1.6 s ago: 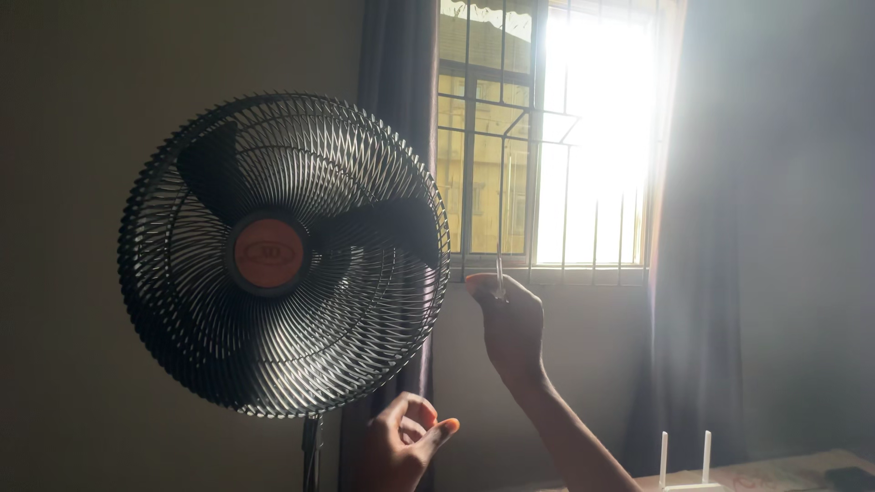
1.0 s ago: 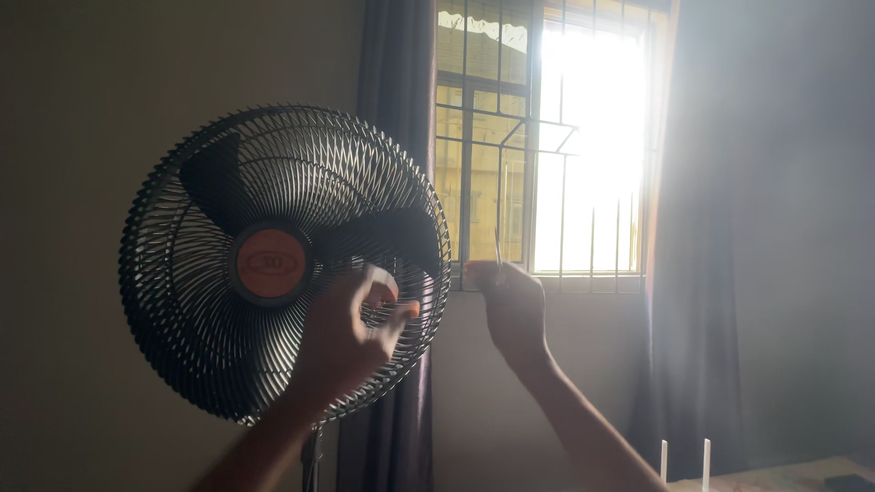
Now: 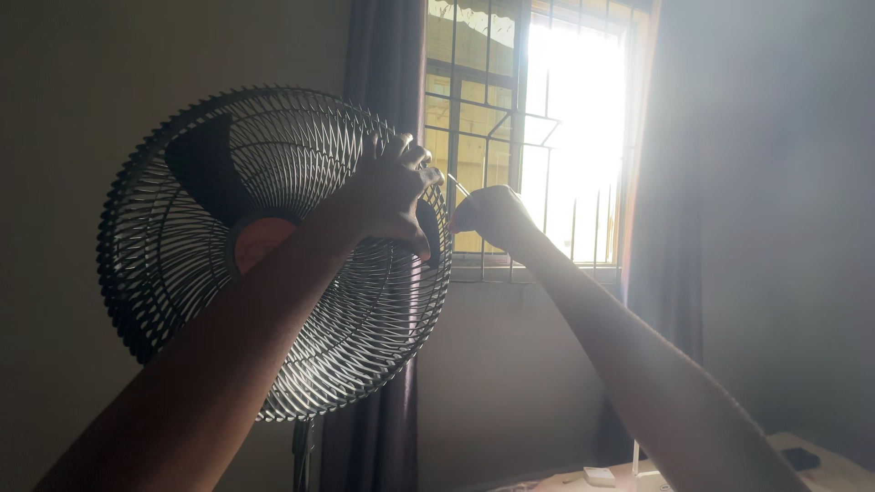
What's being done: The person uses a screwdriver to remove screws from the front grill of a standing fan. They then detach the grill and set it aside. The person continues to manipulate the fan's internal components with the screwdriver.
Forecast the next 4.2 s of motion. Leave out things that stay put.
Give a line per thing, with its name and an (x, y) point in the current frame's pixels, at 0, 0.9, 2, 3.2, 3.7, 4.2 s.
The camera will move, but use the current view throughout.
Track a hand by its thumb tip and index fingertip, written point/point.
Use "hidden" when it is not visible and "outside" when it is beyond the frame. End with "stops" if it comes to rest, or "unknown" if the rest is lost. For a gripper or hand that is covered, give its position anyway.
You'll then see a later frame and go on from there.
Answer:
small clear-handled screwdriver: (466, 195) (469, 194) (471, 203) (478, 208) (476, 258) (471, 368)
left hand: (420, 261)/(437, 176) (424, 256)/(439, 181) (426, 249)/(435, 188) (425, 246)/(435, 190) (424, 236)/(428, 188) (341, 372)/(330, 386)
right hand: (461, 221)/(453, 226) (485, 234)/(457, 221) (459, 226)/(452, 229) (464, 221)/(468, 230) (472, 269)/(474, 282) (470, 377)/(470, 384)

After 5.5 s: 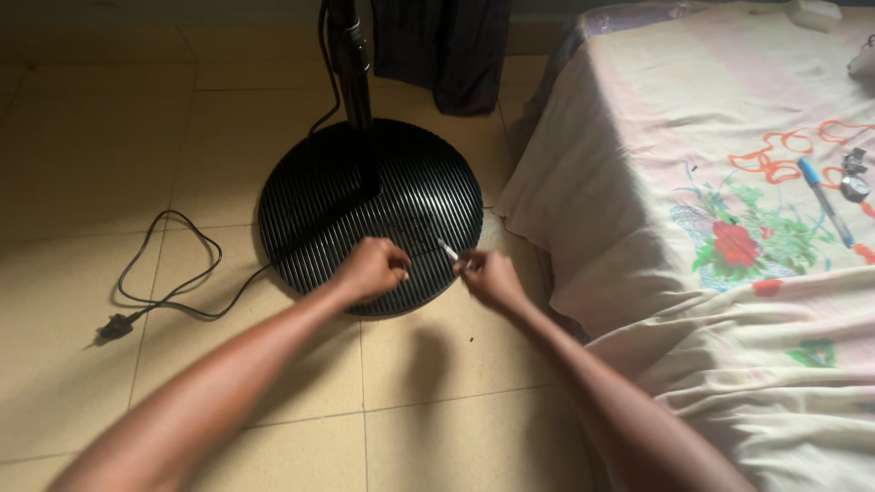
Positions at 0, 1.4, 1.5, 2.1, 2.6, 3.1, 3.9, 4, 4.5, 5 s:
small clear-handled screwdriver: (453, 254) (432, 269) (432, 272) (435, 292) (502, 257) (517, 236) (548, 192) (607, 143) (737, 216) (707, 207)
left hand: (404, 273)/(406, 263) (427, 302)/(406, 269) (424, 303)/(410, 272) (422, 300)/(420, 295) (434, 307)/(434, 306) (448, 323)/(447, 323) (455, 240)/(452, 239) (468, 204)/(466, 204) (531, 145)/(528, 146) (534, 0)/outside
right hand: (453, 261)/(458, 253) (439, 268)/(432, 271) (440, 267)/(434, 272) (449, 287)/(440, 286) (509, 266)/(505, 255) (543, 353)/(543, 359) (538, 194)/(536, 201) (596, 128)/(600, 124) (721, 233)/(718, 228) (693, 211)/(696, 213)

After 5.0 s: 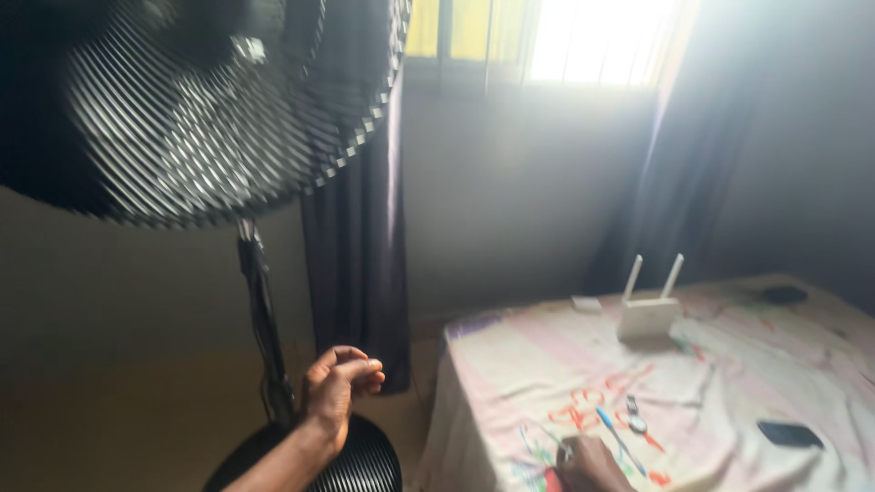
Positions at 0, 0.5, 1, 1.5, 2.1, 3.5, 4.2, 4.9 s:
small clear-handled screwdriver: (562, 450) (535, 375) (479, 224) (552, 35) outside (510, 58) outside outside
left hand: (372, 364)/(365, 361) (362, 335)/(367, 329) (369, 262)/(390, 266) (344, 75)/(379, 81) outside (271, 21)/(260, 12) outside outside
right hand: (553, 455)/(558, 456) (503, 373)/(508, 375) (425, 234)/(409, 214) (459, 60)/(442, 27) outside (449, 82)/(436, 70) outside (457, 3)/(441, 0)

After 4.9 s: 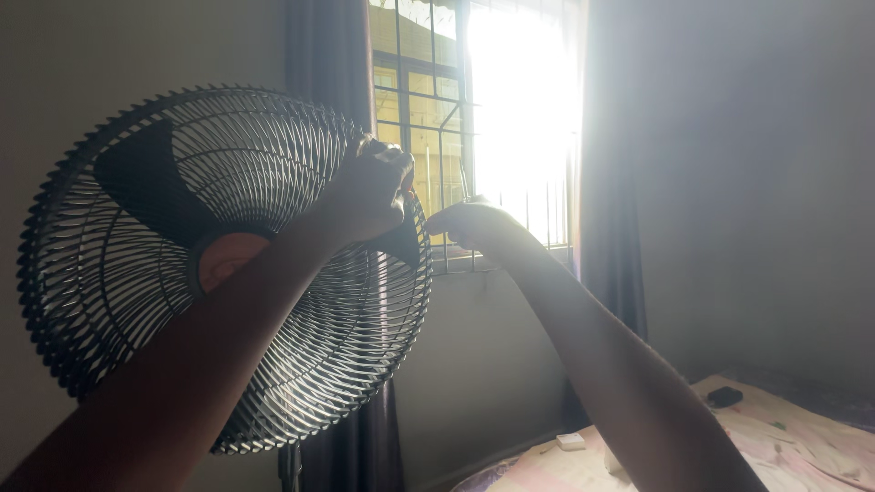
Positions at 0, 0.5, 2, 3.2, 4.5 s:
left hand: (397, 195)/(406, 166) (393, 196)/(402, 188) (391, 201)/(402, 196) (399, 198)/(406, 194) (393, 222)/(406, 199)

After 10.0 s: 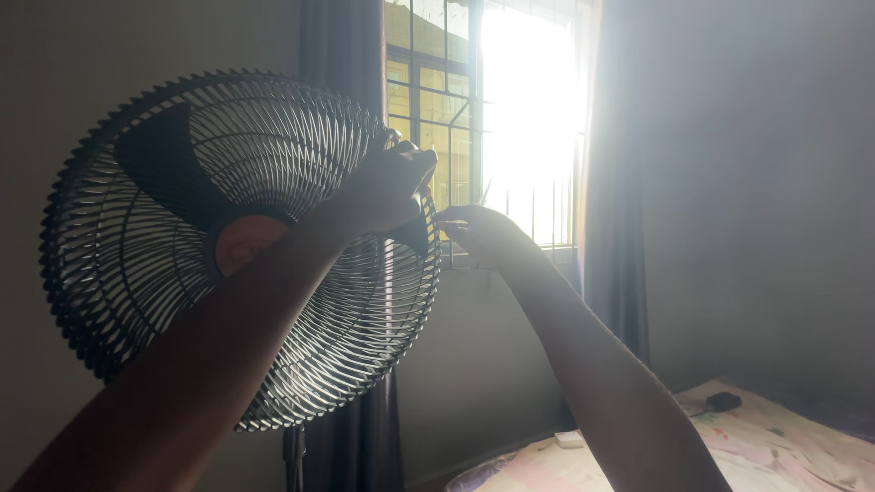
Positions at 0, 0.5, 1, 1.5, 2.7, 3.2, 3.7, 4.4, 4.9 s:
small clear-handled screwdriver: (484, 198) (488, 199) (489, 201) (480, 241) (474, 221) (470, 220) (468, 218) stops
right hand: (440, 226)/(439, 220) (441, 229)/(450, 222) (443, 231)/(445, 221) (473, 239)/(469, 220) (473, 221)/(464, 219) (470, 219)/(464, 220) (476, 224)/(468, 219) (476, 229)/(468, 222) (471, 227)/(462, 224)

